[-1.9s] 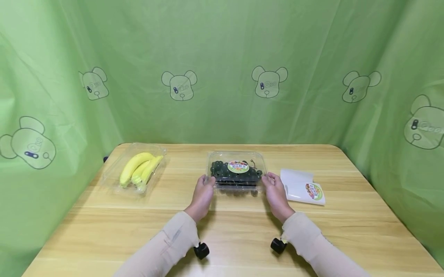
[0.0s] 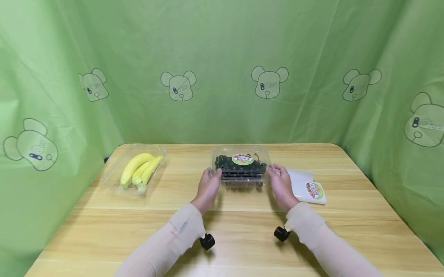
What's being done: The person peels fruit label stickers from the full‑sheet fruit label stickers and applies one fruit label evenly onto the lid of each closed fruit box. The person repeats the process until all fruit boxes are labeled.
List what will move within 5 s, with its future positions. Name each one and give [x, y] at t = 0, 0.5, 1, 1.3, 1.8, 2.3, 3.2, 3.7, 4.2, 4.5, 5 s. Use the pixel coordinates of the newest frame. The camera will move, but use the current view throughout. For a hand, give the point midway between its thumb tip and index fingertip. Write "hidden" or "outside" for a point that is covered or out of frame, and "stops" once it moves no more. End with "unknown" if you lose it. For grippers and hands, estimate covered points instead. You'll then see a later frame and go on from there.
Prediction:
clear plastic box of dark grapes: [241, 166] [243, 162] [246, 158] [247, 156] [250, 154] [251, 151] [253, 153] [254, 151] stops
right hand: [281, 165] [284, 159] [286, 154] [287, 152] [290, 150] stops

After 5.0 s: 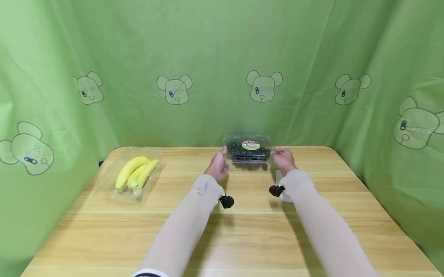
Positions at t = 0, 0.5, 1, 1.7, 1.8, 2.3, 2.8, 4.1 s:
clear plastic box of bananas: [133, 173] [133, 173] [133, 173] [133, 173] [133, 173] [133, 173] [133, 173] [142, 171]
left hand: [236, 148] [236, 148] [236, 147] [226, 146] [223, 145] [205, 145] [164, 151] [132, 179]
right hand: [283, 151] [283, 150] [284, 150] [284, 147] [284, 146] [275, 141] [253, 144] [230, 156]

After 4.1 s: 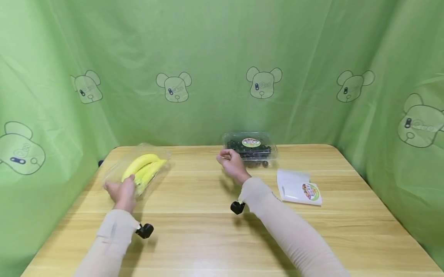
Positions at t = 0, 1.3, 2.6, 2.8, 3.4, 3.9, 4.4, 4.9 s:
clear plastic box of bananas: [141, 170] [159, 171] [164, 172] [164, 172] [164, 172] [165, 171] [167, 170] [173, 167]
left hand: [131, 178] [143, 170] [149, 169] stops
right hand: [229, 154] [217, 161] [202, 165] [203, 166] [203, 165] [204, 165] [206, 163] [211, 161]

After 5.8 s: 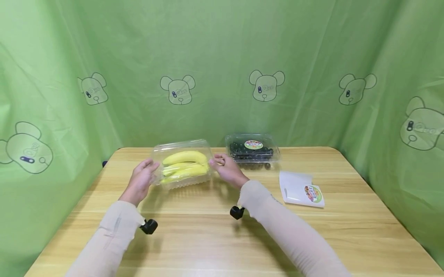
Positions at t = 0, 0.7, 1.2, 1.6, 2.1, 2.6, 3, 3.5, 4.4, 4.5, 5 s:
clear plastic box of bananas: [183, 164] [190, 161] [196, 161] [202, 162] [208, 165] [214, 168] [219, 172] [222, 175] [225, 181] stops
right hand: [223, 158] [230, 156] [237, 156] [243, 158] [250, 162] [257, 165] [263, 167] [267, 169] [269, 174] stops

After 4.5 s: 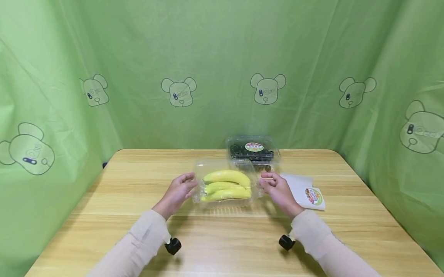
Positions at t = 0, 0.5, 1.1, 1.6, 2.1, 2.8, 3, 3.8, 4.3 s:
right hand: [270, 177] [271, 179] [271, 181] [271, 182] [271, 183] [278, 184] [284, 182] [303, 185] [312, 193]

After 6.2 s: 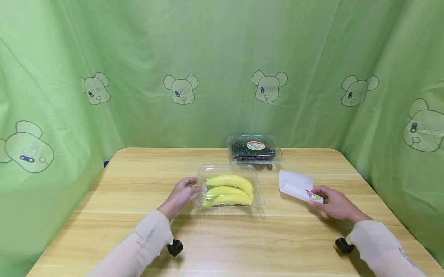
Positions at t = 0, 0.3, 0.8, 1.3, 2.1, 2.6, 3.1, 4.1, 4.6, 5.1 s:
white fruit label sticker sheet: [300, 188] [299, 187] [297, 185] [295, 186] [293, 186] [292, 186] [293, 187] [291, 187] stops
right hand: [318, 197] [316, 195] [315, 191] [313, 189] [311, 188] [310, 189] [310, 189] [309, 189] stops

